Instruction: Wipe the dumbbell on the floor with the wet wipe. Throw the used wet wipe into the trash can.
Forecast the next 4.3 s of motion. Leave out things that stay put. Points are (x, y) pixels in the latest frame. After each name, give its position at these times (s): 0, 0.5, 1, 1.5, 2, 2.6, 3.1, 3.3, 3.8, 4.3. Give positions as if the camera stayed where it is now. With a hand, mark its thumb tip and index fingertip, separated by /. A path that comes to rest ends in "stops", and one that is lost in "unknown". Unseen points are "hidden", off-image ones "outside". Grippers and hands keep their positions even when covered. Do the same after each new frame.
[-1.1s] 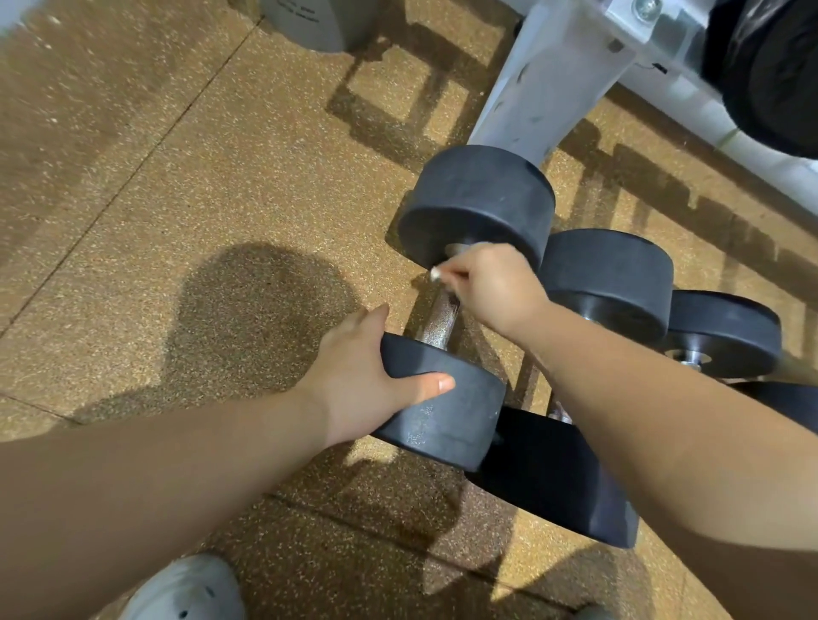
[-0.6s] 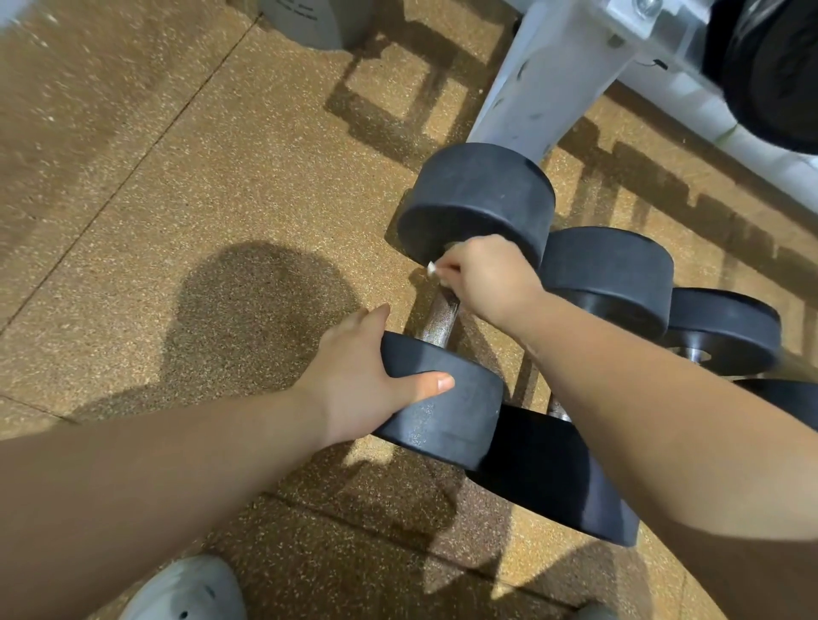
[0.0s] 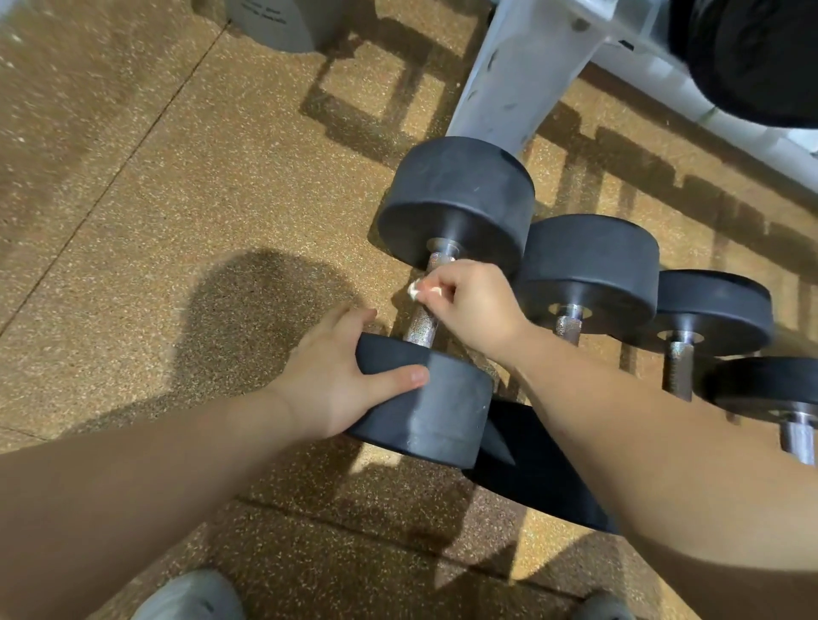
black dumbbell with chrome handle: (428, 304) (400, 284) (357, 270) (302, 254) (313, 254) (406, 289) stops
small crumpled wet wipe: (415, 290) (388, 293) (356, 271) (310, 234) (330, 222) (474, 239) (816, 98) hidden hidden hidden
left hand: (426, 372)/(377, 306) (372, 318)/(334, 251) (342, 326)/(300, 250) (277, 279)/(239, 221) (295, 280)/(242, 223) (381, 352)/(318, 278) (705, 143)/(649, 147) unknown
right hand: (421, 293)/(419, 296) (380, 300)/(400, 303) (360, 272)/(364, 274) (311, 233)/(315, 236) (326, 228)/(331, 236) (471, 249)/(477, 253) outside unknown

